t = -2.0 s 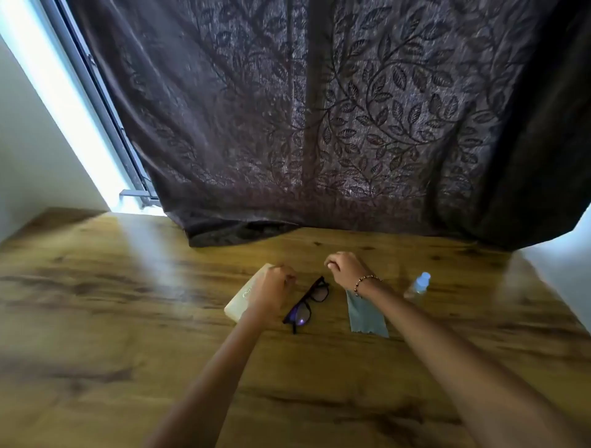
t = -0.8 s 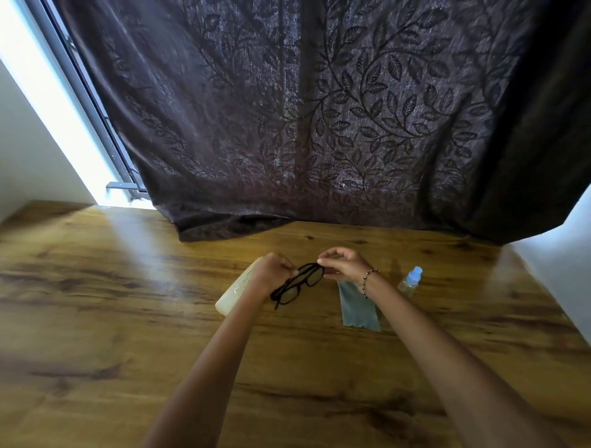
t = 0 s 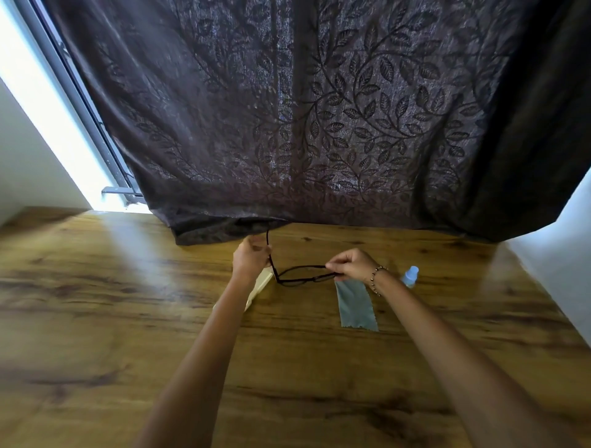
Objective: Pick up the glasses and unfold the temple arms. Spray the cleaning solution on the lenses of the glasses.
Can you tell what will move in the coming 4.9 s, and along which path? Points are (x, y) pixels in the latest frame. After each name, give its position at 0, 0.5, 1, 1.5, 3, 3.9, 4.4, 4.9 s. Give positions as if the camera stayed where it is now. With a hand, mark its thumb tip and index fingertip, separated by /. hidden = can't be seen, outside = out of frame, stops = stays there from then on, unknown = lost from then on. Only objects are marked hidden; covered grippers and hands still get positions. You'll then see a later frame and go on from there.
black-framed glasses: (306, 276) (311, 274) (319, 260) (330, 237) (330, 256) stops
small spray bottle with blue cap: (408, 279) (408, 279) (408, 279) (408, 279) (349, 265) (336, 269) stops
left hand: (268, 246)/(262, 240) (267, 249)/(263, 236) (285, 264)/(290, 252) (293, 246)/(295, 233) (291, 264)/(298, 250) stops
right hand: (325, 267)/(323, 267) (333, 249)/(333, 254) (340, 242)/(341, 245) (377, 220)/(369, 226) (332, 269)/(337, 239) (330, 276)/(327, 241) (337, 273)/(338, 239) (334, 275)/(333, 242)

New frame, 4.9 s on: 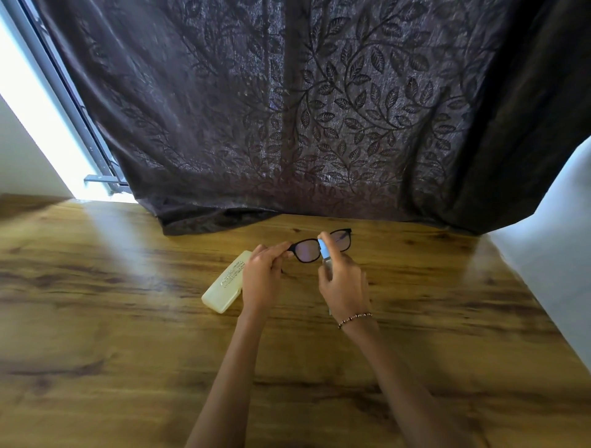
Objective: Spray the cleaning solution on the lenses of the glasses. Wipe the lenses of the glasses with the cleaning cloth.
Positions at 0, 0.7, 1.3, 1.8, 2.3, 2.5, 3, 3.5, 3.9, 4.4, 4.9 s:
small spray bottle with blue cap: (327, 257) (357, 250) (363, 250) (355, 252) (361, 248) (362, 250) (361, 250) (388, 256) (400, 269) stops
grey-green cleaning cloth: (343, 289) (343, 289) (343, 289) (343, 289) (343, 289) (343, 289) (343, 289) (343, 289) (343, 289) (343, 289) (331, 289)
right hand: (323, 264)/(323, 231) (347, 258)/(351, 224) (354, 255)/(361, 224) (346, 259)/(347, 226) (349, 254)/(354, 221) (347, 253)/(355, 221) (347, 252)/(357, 221) (375, 258)/(383, 259) (383, 270)/(393, 266) (355, 261)/(358, 262) (327, 264)/(329, 270)

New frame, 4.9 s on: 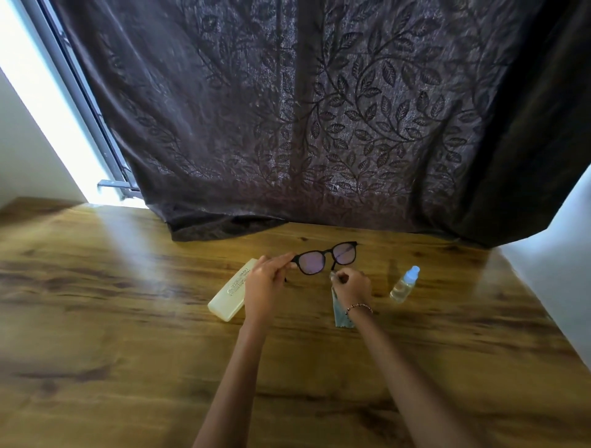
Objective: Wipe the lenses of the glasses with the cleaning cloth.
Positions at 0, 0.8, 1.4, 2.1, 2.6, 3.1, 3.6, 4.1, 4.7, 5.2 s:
black-framed glasses: (328, 256) (326, 246) (331, 246) (318, 236) (321, 241) (325, 241) (326, 239) (318, 241) (319, 252) (310, 256)
grey-green cleaning cloth: (341, 305) (316, 261) (305, 254) (311, 267) (315, 267) (307, 254) (312, 245) (313, 265) (346, 273) (328, 273)
left hand: (283, 266)/(290, 251) (287, 261)/(294, 248) (287, 265)/(297, 260) (279, 253)/(280, 241) (283, 259)/(286, 244) (279, 261)/(287, 242) (281, 255)/(288, 241) (280, 253)/(283, 241) (277, 259)/(281, 246) (312, 253)/(308, 257)
right hand: (335, 274)/(336, 281) (318, 276)/(319, 266) (302, 270)/(310, 245) (319, 281)/(315, 255) (315, 275)/(320, 249) (306, 279)/(301, 254) (307, 267)/(305, 244) (316, 275)/(312, 242) (353, 250)/(349, 252) (335, 252)/(331, 252)

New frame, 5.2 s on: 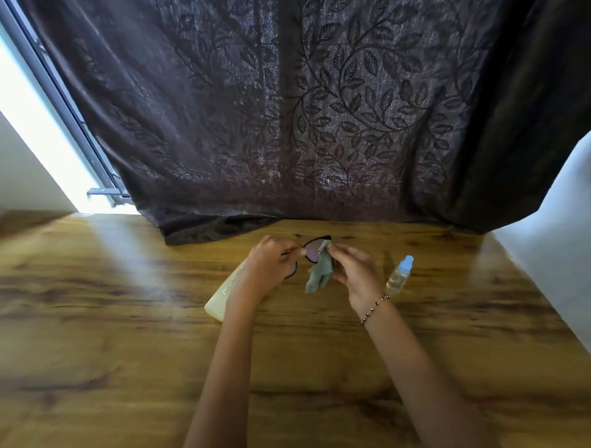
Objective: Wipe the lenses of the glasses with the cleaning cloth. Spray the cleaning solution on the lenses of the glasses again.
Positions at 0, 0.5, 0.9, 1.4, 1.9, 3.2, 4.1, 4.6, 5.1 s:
black-framed glasses: (303, 252) (305, 247) (302, 248) (297, 247) (300, 245) (296, 240) (293, 236) (295, 240) (302, 241)
grey-green cleaning cloth: (320, 268) (331, 249) (323, 237) (314, 238) (322, 230) (315, 222) (324, 242) (350, 295) (353, 295)
left hand: (304, 249)/(302, 253) (304, 243)/(304, 259) (295, 237)/(296, 257) (290, 234)/(291, 253) (294, 234)/(293, 253) (295, 224)/(296, 241) (285, 228)/(285, 244) (287, 236)/(288, 249) (289, 245)/(289, 245)
right hand: (327, 247)/(324, 246) (331, 236)/(334, 241) (326, 261)/(316, 235) (319, 265)/(311, 246) (322, 257)/(314, 232) (323, 251)/(311, 221) (335, 240)/(334, 221) (344, 271)/(346, 266) (323, 218)/(319, 217)

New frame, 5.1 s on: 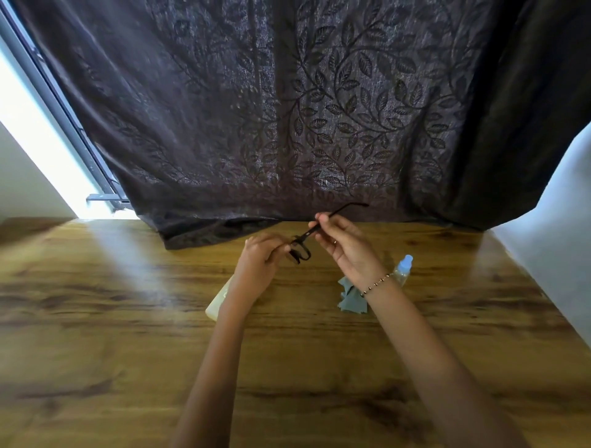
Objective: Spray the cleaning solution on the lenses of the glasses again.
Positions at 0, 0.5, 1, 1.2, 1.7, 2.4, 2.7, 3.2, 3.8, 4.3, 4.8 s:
black-framed glasses: (301, 243) (301, 235) (308, 243) (312, 242) (311, 243) (316, 246) stops
small spray bottle with blue cap: (402, 272) (402, 272) (402, 272) (401, 274) (375, 273) (322, 260) (322, 261) (324, 259) (325, 261) (327, 256) (321, 263)
left hand: (288, 247)/(288, 247) (294, 237)/(291, 233) (283, 239)/(281, 237) (285, 239)/(282, 238) (278, 243)/(277, 246) (274, 254)/(284, 248) stops
right hand: (321, 220)/(317, 218) (292, 222)/(291, 222) (395, 251)/(402, 239) (389, 281)/(409, 250) (370, 274)/(372, 245) (316, 267)/(312, 233) (314, 262)/(312, 230) (317, 264)/(315, 229) (319, 264)/(317, 229) (317, 256)/(318, 224) (313, 268)/(308, 238)

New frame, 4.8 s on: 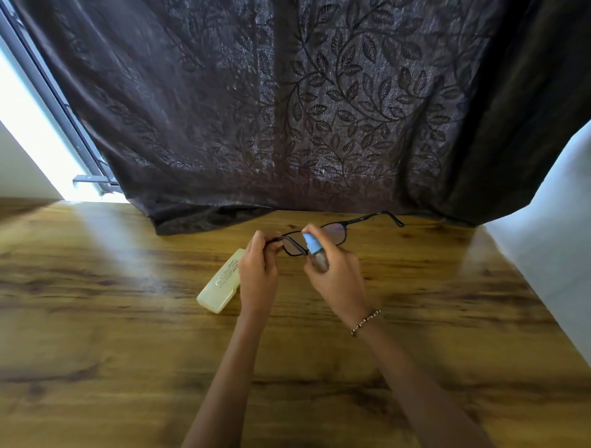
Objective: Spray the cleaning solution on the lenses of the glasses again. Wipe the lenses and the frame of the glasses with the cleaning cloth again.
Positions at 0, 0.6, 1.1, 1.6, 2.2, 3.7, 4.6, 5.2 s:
small spray bottle with blue cap: (317, 252) (352, 243) (351, 247) (351, 249) (350, 246) (401, 269) stops
grey-green cleaning cloth: (344, 286) (344, 286) (344, 286) (344, 286) (344, 286) (344, 286) (312, 255) (310, 243)
right hand: (308, 257)/(303, 227) (341, 245)/(347, 210) (341, 258)/(342, 224) (341, 256)/(345, 222) (345, 253)/(345, 217) (378, 290)/(389, 288) (307, 253)/(310, 246) (299, 264)/(298, 246)

